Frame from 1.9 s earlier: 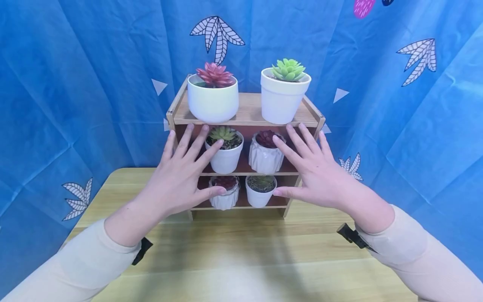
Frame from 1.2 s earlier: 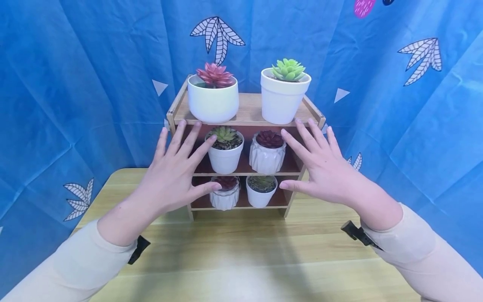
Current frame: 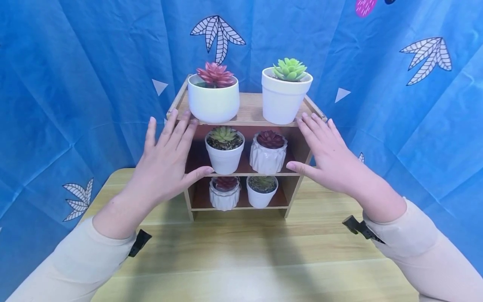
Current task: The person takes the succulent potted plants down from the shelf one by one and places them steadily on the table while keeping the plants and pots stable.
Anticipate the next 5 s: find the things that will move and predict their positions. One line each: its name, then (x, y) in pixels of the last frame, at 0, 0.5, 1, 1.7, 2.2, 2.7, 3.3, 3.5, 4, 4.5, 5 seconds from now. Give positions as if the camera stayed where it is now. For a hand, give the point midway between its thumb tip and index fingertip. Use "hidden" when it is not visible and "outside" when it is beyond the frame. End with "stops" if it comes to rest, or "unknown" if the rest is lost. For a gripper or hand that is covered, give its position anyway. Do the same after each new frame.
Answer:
left hand: (201, 145) (199, 140) (196, 133) (196, 125) stops
right hand: (291, 143) (292, 138) (291, 131) (289, 127) (290, 125) (292, 120) (293, 104) (292, 100) (294, 90) (291, 89) (289, 88)

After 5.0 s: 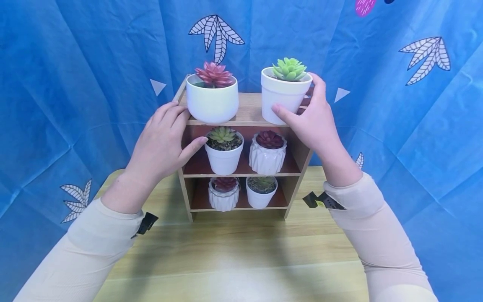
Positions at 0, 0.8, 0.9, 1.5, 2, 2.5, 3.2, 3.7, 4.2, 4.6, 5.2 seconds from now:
bright green succulent in white rimmed pot: (286, 93) (286, 94) (287, 94) (291, 98) (296, 102) (299, 108) (302, 117) (307, 126) (316, 136) (321, 139) (327, 145)
right hand: (289, 88) (290, 88) (290, 89) (294, 92) (297, 97) (301, 103) (304, 112) (309, 121) (319, 134) (324, 137) (330, 144)

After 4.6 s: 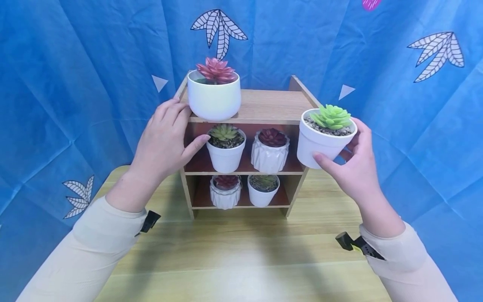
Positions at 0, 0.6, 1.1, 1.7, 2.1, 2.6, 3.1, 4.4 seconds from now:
bright green succulent in white rimmed pot: (325, 138) (331, 144) (336, 150) (341, 156) (341, 161) (339, 165) (337, 170) (324, 182)
right hand: (328, 135) (334, 143) (340, 150) (344, 155) (344, 160) (343, 166) (340, 169) (327, 182)

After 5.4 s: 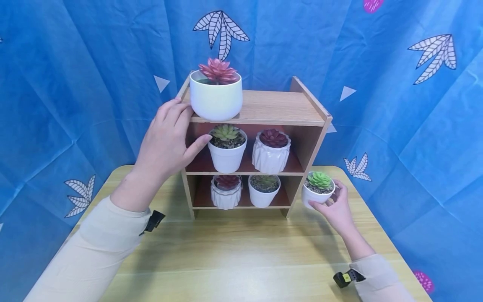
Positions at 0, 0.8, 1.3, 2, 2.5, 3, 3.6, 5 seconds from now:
bright green succulent in white rimmed pot: (318, 190) (315, 196) (313, 199) (310, 202) stops
right hand: (321, 191) (317, 197) (315, 200) (312, 201) stops

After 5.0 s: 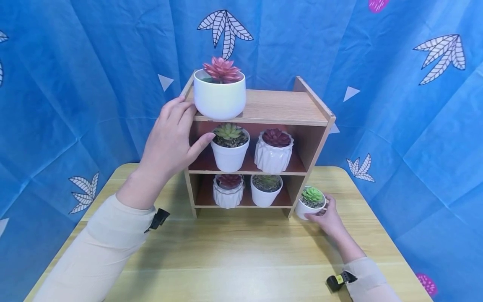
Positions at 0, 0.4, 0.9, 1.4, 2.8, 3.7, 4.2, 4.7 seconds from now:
right hand: (313, 205) (313, 205) (315, 205) (318, 205) (322, 186) (320, 169) (320, 157) (320, 145)

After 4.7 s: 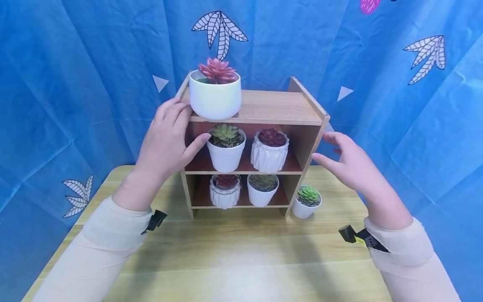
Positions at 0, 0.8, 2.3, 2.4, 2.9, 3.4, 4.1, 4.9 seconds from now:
right hand: (315, 144) (323, 121) (293, 114) (291, 116) (286, 120) stops

